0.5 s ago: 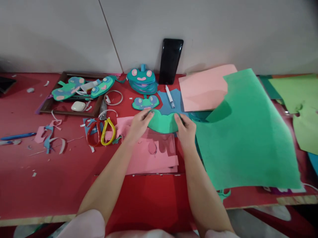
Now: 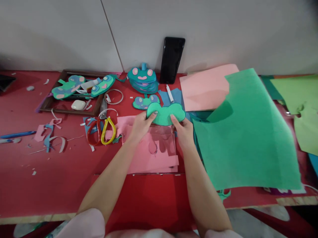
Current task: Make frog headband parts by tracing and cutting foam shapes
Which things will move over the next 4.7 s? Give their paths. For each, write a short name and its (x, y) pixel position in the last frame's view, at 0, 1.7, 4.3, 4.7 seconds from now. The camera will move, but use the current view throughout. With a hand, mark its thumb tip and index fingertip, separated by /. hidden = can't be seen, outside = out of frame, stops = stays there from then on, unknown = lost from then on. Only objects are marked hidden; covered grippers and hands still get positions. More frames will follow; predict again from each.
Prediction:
left hand: (157, 112)/(157, 117) (153, 108)/(157, 127) (155, 119)/(154, 122) (154, 119)/(154, 122)
right hand: (172, 115)/(173, 123) (183, 113)/(181, 125) (165, 80)/(177, 80) (165, 80)/(175, 79)

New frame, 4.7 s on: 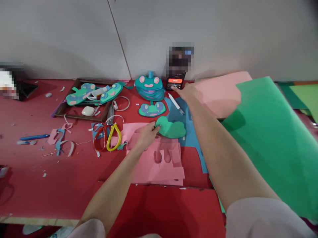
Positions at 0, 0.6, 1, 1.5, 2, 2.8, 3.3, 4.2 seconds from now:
plain green foam frog-head cutout: (170, 129) (167, 123) (168, 118) (170, 122) (170, 124) (168, 127) (168, 122) (170, 122)
left hand: (160, 126)/(160, 130) (158, 123)/(158, 127) (157, 119)/(158, 121) (163, 122)/(160, 122) (164, 121)/(159, 130) (163, 121)/(161, 122) (170, 127)/(168, 126) (164, 121)/(164, 131)
right hand: (172, 87)/(182, 86) (176, 119)/(177, 113) (185, 119)/(178, 122) (183, 118)/(181, 120) (187, 118)/(183, 126) (184, 118)/(181, 124) (182, 118)/(182, 129) (182, 118)/(178, 137)

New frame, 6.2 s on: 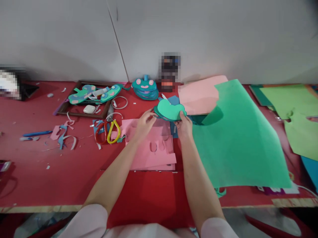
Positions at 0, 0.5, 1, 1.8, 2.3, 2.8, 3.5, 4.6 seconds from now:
plain green foam frog-head cutout: (171, 110) (182, 106) (178, 108) (177, 108) (176, 109) (173, 109) (164, 111) (147, 105)
teal foam frog face with blue eyes: (161, 114) (161, 109) (148, 107) (149, 105) (146, 105) (145, 104) (145, 104) hidden
left hand: (155, 117)/(157, 117) (152, 116)/(150, 114) (143, 113)/(139, 108) (144, 119)/(146, 109) (143, 116)/(142, 108) (149, 112)/(152, 113) (154, 116)/(158, 115) (141, 114)/(145, 108)
right hand: (180, 111)/(179, 113) (191, 110)/(186, 110) (187, 110)/(183, 115) (185, 111)/(183, 117) (184, 111)/(182, 117) (184, 111)/(181, 116) (176, 112)/(173, 116) (176, 113)/(173, 115)

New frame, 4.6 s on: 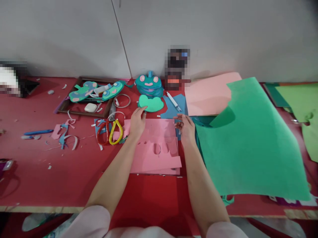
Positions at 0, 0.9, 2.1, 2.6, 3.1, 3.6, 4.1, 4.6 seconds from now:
pink foam sheets with cut-out holes: (155, 147) (155, 147) hidden (186, 119) (174, 119) (167, 119) (159, 136) (153, 144)

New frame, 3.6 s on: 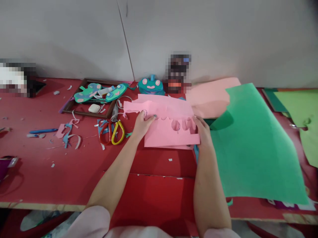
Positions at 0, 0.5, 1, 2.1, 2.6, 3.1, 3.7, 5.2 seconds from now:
pink foam sheets with cut-out holes: (168, 122) (159, 137) (154, 145) stops
white marker pen: (175, 105) (175, 105) (175, 105) (175, 105) (175, 105) (174, 105) hidden (192, 122)
left hand: (154, 116)/(145, 119) (145, 129)/(136, 131) (141, 141)/(133, 143) (169, 135)/(166, 123) (163, 132)/(167, 126) (166, 132)/(169, 130) (168, 134)/(171, 132) (150, 124)/(150, 129)
right hand: (193, 118)/(191, 117) (185, 121)/(184, 118) (176, 131)/(178, 130) (175, 127)/(176, 130) (183, 119)/(181, 115) (175, 108)/(181, 108) unknown

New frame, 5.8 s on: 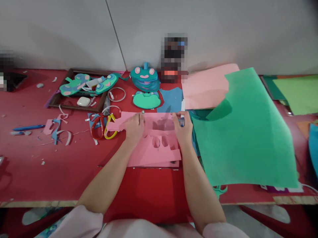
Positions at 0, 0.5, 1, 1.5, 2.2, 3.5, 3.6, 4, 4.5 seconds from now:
pink foam sheets with cut-out holes: (153, 139) (153, 140) (153, 140) (153, 140) (163, 131) (152, 92) (151, 96) (143, 108) (157, 155)
white marker pen: (183, 113) (183, 113) (181, 113) (183, 111) (197, 108) (200, 109) (199, 109) (200, 115) (188, 115)
left hand: (142, 112)/(143, 121) (134, 111)/(138, 115) (159, 129)/(159, 134) (158, 129)/(158, 132) (152, 118)/(152, 119) (137, 108)/(134, 107) (137, 112)/(134, 109) (144, 129)/(139, 122) (155, 237)/(171, 221)
right hand: (175, 115)/(176, 116) (175, 118)/(175, 116) (170, 120)/(174, 115) (170, 121)/(174, 116) (184, 119)/(190, 115) (186, 115)/(193, 114) (182, 115)/(192, 114) (182, 115)/(193, 116) (178, 124)/(184, 121)

